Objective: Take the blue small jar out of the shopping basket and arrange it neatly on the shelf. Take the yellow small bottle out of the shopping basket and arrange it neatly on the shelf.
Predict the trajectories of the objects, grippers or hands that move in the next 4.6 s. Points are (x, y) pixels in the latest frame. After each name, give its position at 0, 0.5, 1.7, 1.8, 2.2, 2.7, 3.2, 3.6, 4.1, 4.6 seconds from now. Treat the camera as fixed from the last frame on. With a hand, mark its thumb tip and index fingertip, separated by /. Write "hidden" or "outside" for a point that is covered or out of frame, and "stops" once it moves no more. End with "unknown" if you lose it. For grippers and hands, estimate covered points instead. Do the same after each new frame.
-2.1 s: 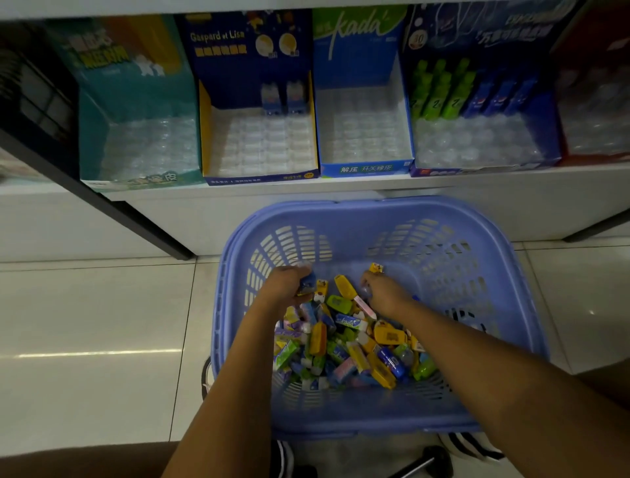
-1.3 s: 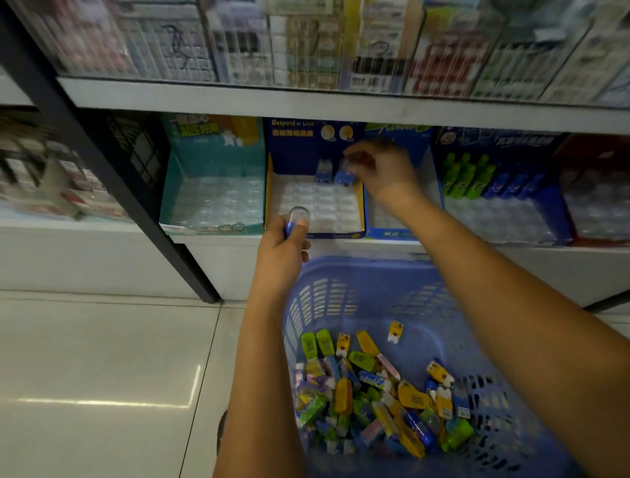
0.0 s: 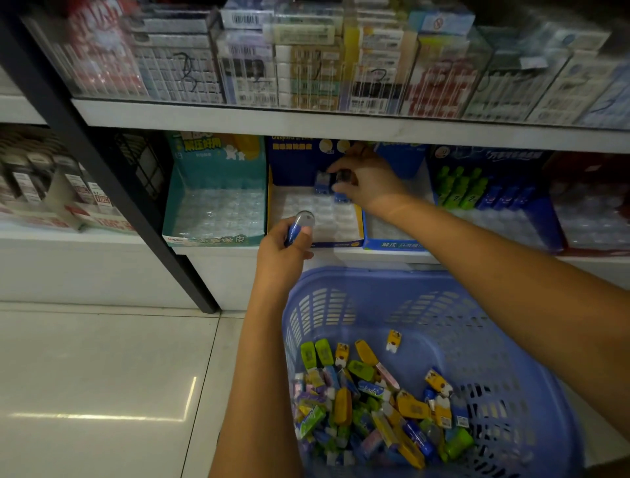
small blue jar with clear cap: (299, 227) (327, 185) (323, 190) stops
small yellow bottle with white cap: (439, 383) (439, 383) (441, 384) (435, 379) (419, 368) (399, 354) (390, 269) (311, 181) (285, 179) (285, 182)
small yellow bottle with white cap: (394, 341) (394, 341) (394, 341) (394, 341) (394, 341) (384, 334) (347, 267) (284, 234) (283, 233) (283, 227)
left hand: (305, 225)/(308, 222) (341, 247)/(336, 227) (379, 397)/(376, 376) (371, 413)/(364, 393) (361, 366)/(360, 381) (375, 343)/(371, 344) (351, 261)/(363, 269) (292, 227)/(292, 251) (289, 225)/(289, 245) (293, 223)/(296, 235)
right hand: (335, 184)/(331, 171) (334, 179)/(334, 166) (432, 375)/(431, 365) (435, 382)/(435, 370) (404, 337)/(402, 336) (383, 343)/(389, 342) (377, 277)/(372, 266) (316, 181)/(319, 167) (295, 172)/(289, 171) (286, 171)/(283, 164)

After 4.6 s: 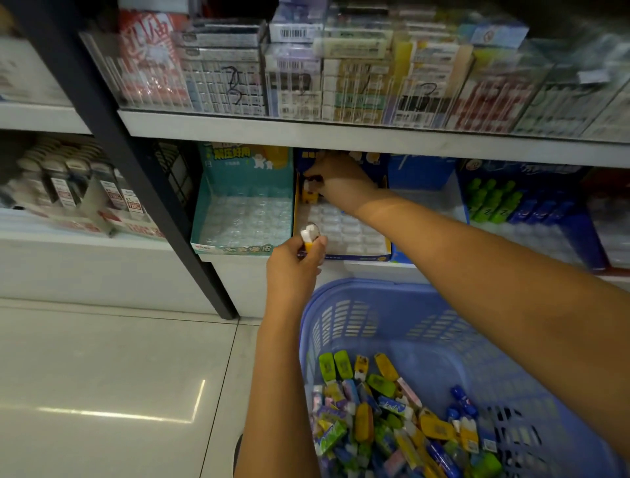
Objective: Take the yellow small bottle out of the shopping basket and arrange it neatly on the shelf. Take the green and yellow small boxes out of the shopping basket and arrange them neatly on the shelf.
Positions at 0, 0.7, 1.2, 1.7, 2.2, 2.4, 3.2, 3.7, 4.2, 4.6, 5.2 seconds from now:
small yellow bottle with white cap: (310, 238) (327, 192) stops
small yellow bottle with white cap: hidden hidden hidden (414, 433) (405, 407) (418, 402) (354, 218) (310, 200) stops
small yellow bottle with white cap: (361, 368) (361, 368) (361, 368) (361, 368) (351, 340) (346, 326) (319, 252) (309, 247) (315, 232) (332, 194) (330, 199)
left hand: (322, 235)/(324, 246) (347, 256)/(335, 236) (347, 244)/(345, 233) (370, 348)/(366, 364) (361, 359)/(351, 352) (369, 363)/(364, 372) (331, 245)/(327, 267) (317, 239)/(312, 253) (326, 235)/(319, 247) (353, 258)/(340, 235) (353, 246)/(348, 235)
right hand: (313, 181)/(309, 173) (334, 186)/(332, 178) (334, 190)/(333, 173) (422, 388)/(429, 395) (408, 413)/(397, 390) (415, 397)/(418, 389) (358, 213)/(361, 199) (311, 196)/(311, 190) (314, 237)/(303, 224) (334, 189)/(337, 178) (337, 198)/(335, 181)

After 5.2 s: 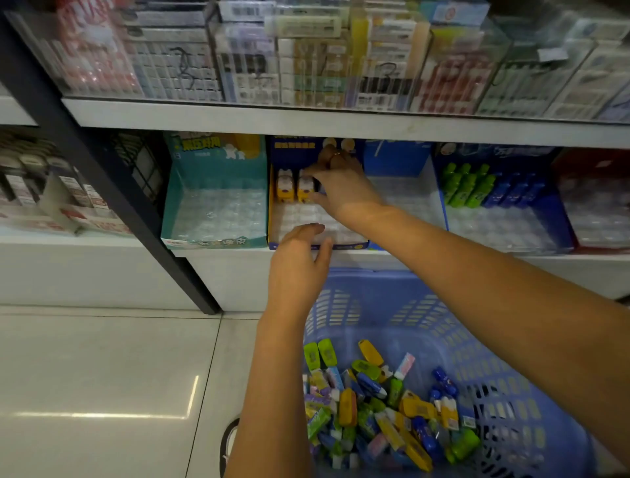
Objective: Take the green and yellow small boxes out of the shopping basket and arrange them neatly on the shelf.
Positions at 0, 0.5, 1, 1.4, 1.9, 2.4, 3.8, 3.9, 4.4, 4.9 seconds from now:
small green rounded box: (366, 369) (366, 369) (376, 357) (396, 343) (409, 295) (277, 168) (253, 181) (254, 181) hidden hidden
small green rounded box: hidden hidden (327, 352) (338, 353) (363, 280) (212, 224) (216, 188) (216, 188) (233, 184) (252, 185)
left hand: (328, 235)/(324, 223) (345, 356)/(336, 345) (336, 362)/(317, 336) (336, 356)/(331, 345) (362, 281)/(374, 275) (218, 208)/(231, 229) (224, 183)/(223, 193) (225, 182)/(224, 191) (229, 175)/(248, 188) (259, 223)/(255, 213)
right hand: (311, 186)/(309, 169) (388, 369)/(378, 356) (381, 356)/(382, 359) (402, 344)/(391, 335) (412, 291)/(401, 277) (277, 166)/(281, 150) (259, 172)/(259, 179) (254, 172)/(255, 169) (238, 176)/(231, 164) (255, 183)/(246, 173)

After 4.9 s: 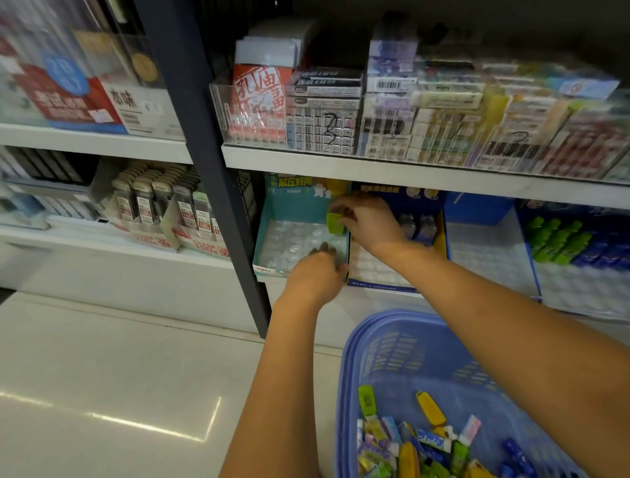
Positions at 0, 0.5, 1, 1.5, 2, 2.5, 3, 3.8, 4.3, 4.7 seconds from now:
small yellow rounded box: outside outside outside outside (462, 427) (424, 403) (426, 334) (279, 213) stops
small yellow rounded box: (430, 408) (430, 408) (430, 408) (430, 408) (434, 407) (405, 385) (355, 285) (268, 264) (261, 250) (283, 231)
left hand: (341, 259)/(334, 248) (341, 261)/(339, 256) (342, 259)/(333, 262) (432, 396)/(428, 403) (452, 411)/(445, 436) (416, 382)/(417, 391) (367, 278)/(374, 288) (267, 251)/(271, 258) (258, 246)/(261, 245) (273, 242)/(268, 234)
right hand: (340, 220)/(331, 210) (339, 219)/(335, 208) (330, 214)/(328, 212) (474, 439)/(470, 443) (457, 427)/(470, 431) (429, 409)/(436, 400) (430, 335)/(427, 315) (285, 207)/(279, 203) (289, 226)/(289, 213) (296, 228)/(295, 212)

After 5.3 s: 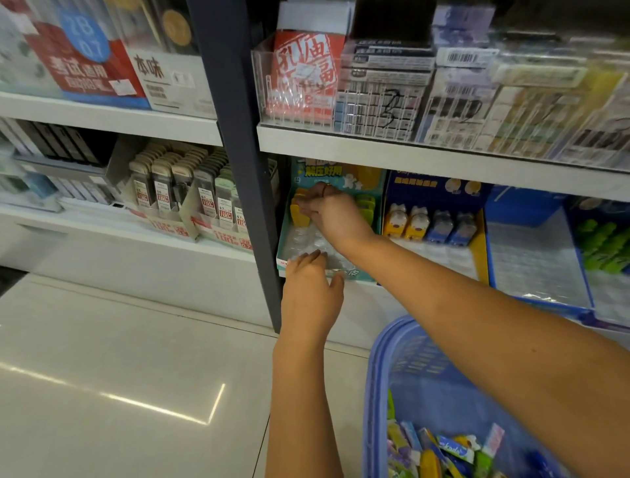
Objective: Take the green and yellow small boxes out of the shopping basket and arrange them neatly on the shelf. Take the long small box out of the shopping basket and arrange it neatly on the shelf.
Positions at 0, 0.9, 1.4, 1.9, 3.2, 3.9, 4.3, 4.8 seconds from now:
small green rounded box: (391, 405) hidden hidden (427, 367) (303, 264) (319, 252) (368, 223) (363, 227)
small yellow rounded box: (430, 465) (431, 477) (485, 427) (507, 390) (300, 218) stops
left hand: (338, 268)/(327, 251) (427, 392)/(417, 397) (398, 410)/(383, 400) (425, 380)/(429, 394) (303, 261)/(316, 262) (318, 250)/(322, 247) (394, 271)/(383, 253) (391, 275)/(382, 273)
right hand: (300, 209)/(306, 208) outside (490, 437)/(481, 420) (512, 389)/(491, 365) (309, 213)/(300, 204) (321, 232)/(310, 217) (371, 222)/(366, 207) (355, 211)/(353, 206)

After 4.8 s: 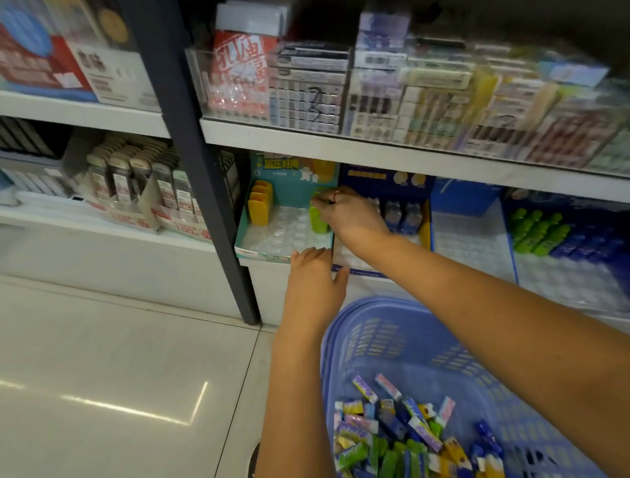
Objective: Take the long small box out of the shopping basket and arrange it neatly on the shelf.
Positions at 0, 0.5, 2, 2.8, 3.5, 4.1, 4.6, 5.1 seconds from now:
long blue-green small box: hidden hidden (466, 296) (491, 215) (434, 202) (442, 203) stops
long blue-green small box: hidden hidden (436, 284) (443, 247) (447, 249) (466, 211) (443, 205) (452, 208)
left hand: (340, 260)/(334, 259) (413, 369)/(413, 386) (440, 292)/(452, 298) (448, 242)/(443, 256) (452, 246)/(444, 261) (476, 268)/(463, 246) (476, 292)/(469, 258) (485, 288)/(478, 269)
right hand: (310, 202)/(310, 198) (441, 408)/(433, 401) (470, 300)/(470, 285) (504, 217)/(506, 204) (439, 201)/(439, 196) (474, 209)/(478, 202) (447, 194)/(448, 190) (453, 209)/(454, 203)

